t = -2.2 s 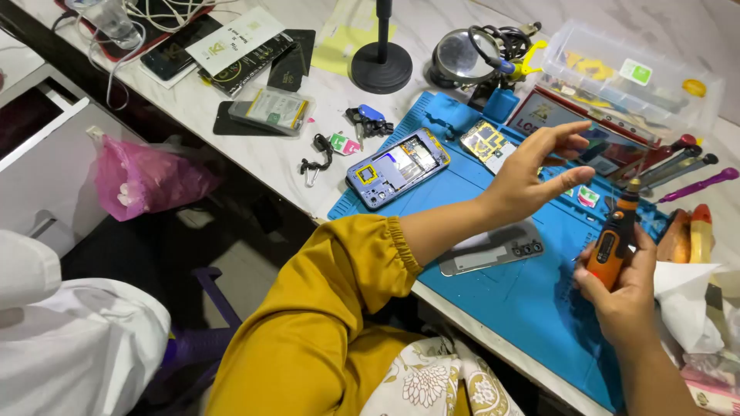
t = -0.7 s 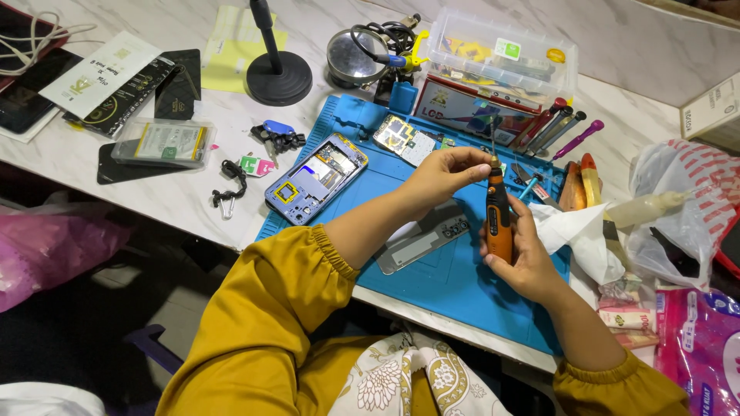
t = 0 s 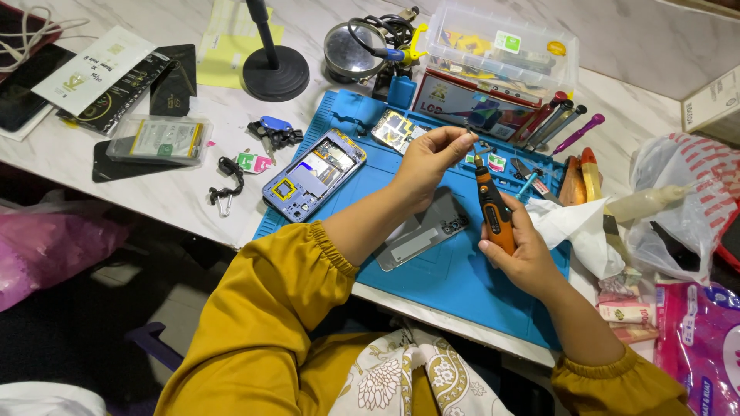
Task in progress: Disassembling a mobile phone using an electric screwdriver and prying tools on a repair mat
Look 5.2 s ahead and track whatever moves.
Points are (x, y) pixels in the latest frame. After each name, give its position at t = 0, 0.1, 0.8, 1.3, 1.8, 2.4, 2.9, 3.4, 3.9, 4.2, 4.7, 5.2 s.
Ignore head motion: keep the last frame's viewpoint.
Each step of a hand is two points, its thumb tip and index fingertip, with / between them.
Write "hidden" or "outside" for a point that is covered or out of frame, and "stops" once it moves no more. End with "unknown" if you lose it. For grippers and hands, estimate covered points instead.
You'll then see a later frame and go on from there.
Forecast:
orange and black electric screwdriver: (494, 211) (494, 212) (491, 215) (490, 217) (493, 218) (488, 216) (495, 215) (491, 216) (501, 192) (497, 204) (498, 282) (512, 297)
flat metal prying tool: (535, 184) (535, 184) (535, 184) (535, 184) (535, 184) (535, 184) (535, 184) (535, 184) (535, 184) (535, 184) (535, 184) (655, 197)
left hand: (474, 135)/(476, 134) (471, 132)/(475, 132) (460, 125)/(464, 126) (451, 118)/(453, 131) (465, 135)/(467, 134) (453, 122)/(452, 135) (466, 132)/(473, 112) (454, 124)/(455, 129) (495, 209)/(510, 190) (511, 197)/(506, 201) (518, 285)/(513, 287) (526, 293)/(522, 293)
right hand: (484, 245)/(494, 195) (485, 243)/(495, 194) (483, 245)/(490, 200) (484, 246)/(490, 202) (485, 246)/(493, 204) (484, 242)/(486, 205) (488, 241)/(491, 202) (486, 242)/(489, 203) (515, 221)/(522, 177) (519, 217)/(516, 185) (545, 203)/(564, 190) (645, 175)/(650, 173)

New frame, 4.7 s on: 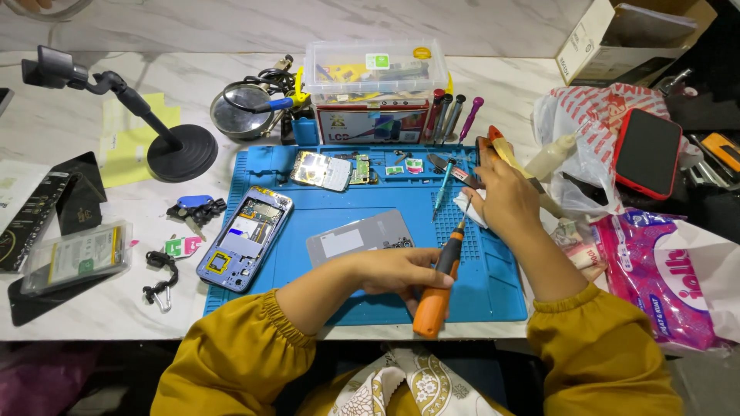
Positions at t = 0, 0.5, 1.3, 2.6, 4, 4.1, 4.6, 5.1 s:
orange and black electric screwdriver: (439, 283) (456, 292) (452, 288) (457, 307) (450, 306) (455, 319) (443, 289) (446, 290)
flat metal prying tool: (458, 173) (540, 158) (470, 203) (480, 191) (449, 237) (449, 221) (455, 209) (440, 235)
left hand: (454, 281)/(456, 282) (464, 286)/(466, 284) (464, 277)/(456, 283) (468, 303)/(462, 303) (465, 299)/(455, 305) (468, 317)/(457, 315) (451, 280)/(451, 279) (454, 280)/(453, 281)
right hand: (465, 191)/(476, 174) (525, 142)/(527, 140) (448, 213)/(446, 210) (450, 201)/(451, 199) (442, 215)/(440, 223) (451, 214)/(443, 216) (441, 207)/(442, 206) (441, 218)/(432, 219)

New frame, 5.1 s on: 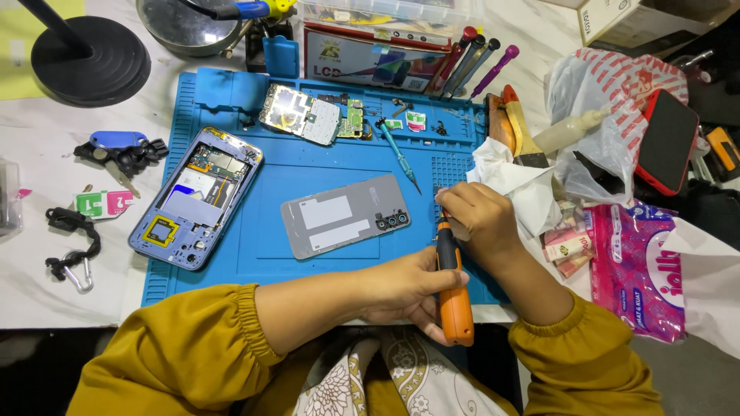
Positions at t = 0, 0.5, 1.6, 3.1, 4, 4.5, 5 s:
flat metal prying tool: (451, 220) (455, 220) (483, 180) (441, 231) (490, 204) (493, 206) (488, 212)
left hand: (467, 277)/(457, 272) (467, 277)/(455, 274) (470, 285)/(453, 281) (464, 292)/(444, 284) (459, 284)/(451, 272) stops
right hand: (452, 199)/(441, 199) (453, 200)/(444, 198) (463, 184)/(467, 182) (451, 197)/(449, 212) (475, 188)/(470, 179) (477, 187)/(466, 170) (476, 191)/(468, 174)

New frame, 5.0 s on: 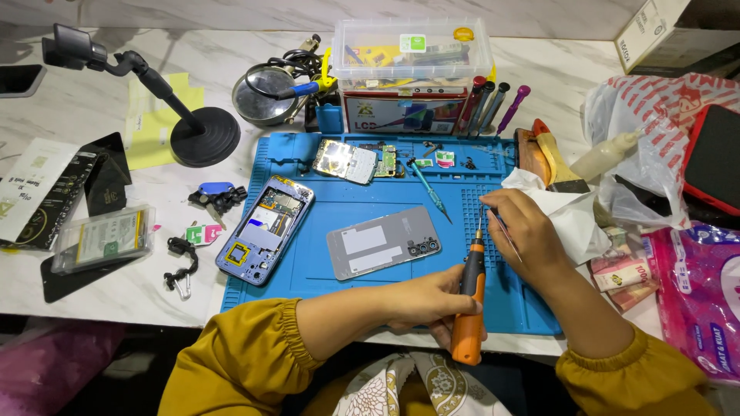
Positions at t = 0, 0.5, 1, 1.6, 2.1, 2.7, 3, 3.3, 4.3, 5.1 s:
orange and black electric screwdriver: (469, 304) (470, 306) (469, 303) (476, 319) (475, 310) (475, 310) (475, 320) (475, 320) (471, 311) (471, 324)
flat metal prying tool: (505, 235) (505, 234) (501, 227) (492, 225) (509, 215) (483, 229) (479, 239) (498, 211) (499, 215) (495, 219)
left hand: (480, 303)/(477, 294) (485, 311)/(479, 293) (483, 309)/(476, 295) (491, 319)/(481, 313) (490, 305)/(476, 301) (490, 306)/(474, 302) (490, 322)/(480, 312) (492, 326)/(479, 314) (485, 313)/(474, 303) (481, 329)/(473, 311)
right hand: (491, 216)/(483, 200) (489, 216)/(482, 203) (491, 212)/(484, 199) (488, 216)/(479, 213) (483, 213)/(480, 204) (474, 221)/(466, 219) (473, 220)/(465, 222) (475, 210)/(472, 208) (477, 216)/(475, 214) (475, 217)/(477, 219)

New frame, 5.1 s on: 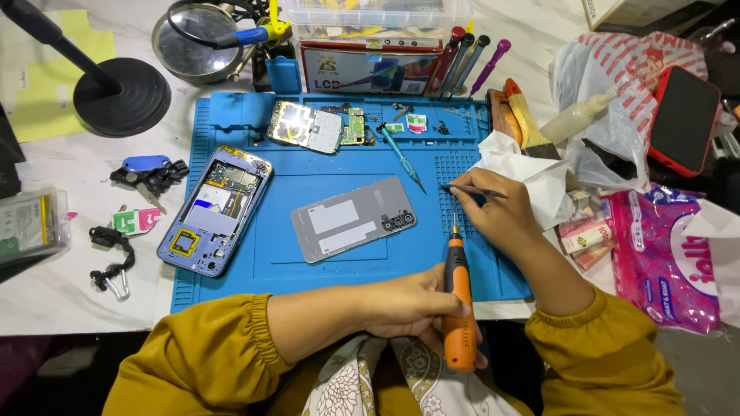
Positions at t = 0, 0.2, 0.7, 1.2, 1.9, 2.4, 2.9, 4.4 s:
orange and black electric screwdriver: (458, 303) (450, 286) (452, 289) (452, 285) stops
flat metal prying tool: (475, 191) (487, 179) (461, 200) (488, 202) (513, 186) (481, 203) (459, 223) (463, 207)
left hand: (469, 308)/(458, 289) (462, 288)/(453, 271) (462, 290)/(453, 275) (461, 287)/(454, 272) (460, 286)/(451, 272) (464, 276)/(451, 269) (462, 276)/(457, 265) (464, 283)/(465, 271)
right hand: (454, 190)/(456, 191) (462, 181)/(466, 185) (455, 197)/(449, 186) (473, 199)/(482, 204) (491, 186)/(498, 190) (463, 202)/(457, 196) (455, 207)/(447, 204) (450, 197)/(446, 202)

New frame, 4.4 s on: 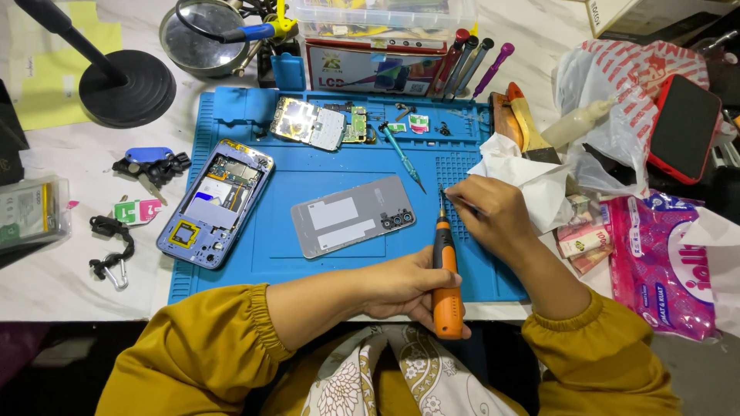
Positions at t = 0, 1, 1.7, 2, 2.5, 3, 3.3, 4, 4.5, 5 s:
orange and black electric screwdriver: (445, 280) (444, 279) (447, 287) (447, 283) (440, 281) (451, 340) (444, 298) (435, 278) stops
flat metal prying tool: (464, 206) (447, 233) (503, 178) (488, 190) (465, 207) (455, 206) (511, 178) (477, 193) (454, 227) (451, 227)
left hand: (463, 281)/(463, 269) (465, 280)/(462, 267) (460, 286)/(449, 275) (458, 280)/(446, 269) (458, 261)/(442, 268) (472, 339)/(464, 332) (460, 281)/(462, 283) (442, 258)/(456, 253) (439, 257)/(452, 257) (443, 261)/(453, 261)
right hand: (451, 195)/(448, 200) (441, 191)/(443, 204) (471, 174)/(470, 168) (457, 190)/(457, 184) (455, 198)/(453, 200) (453, 191)/(451, 197) (469, 171)/(475, 168) (450, 188)/(447, 187) (437, 198)/(444, 206) (439, 199)/(448, 206)

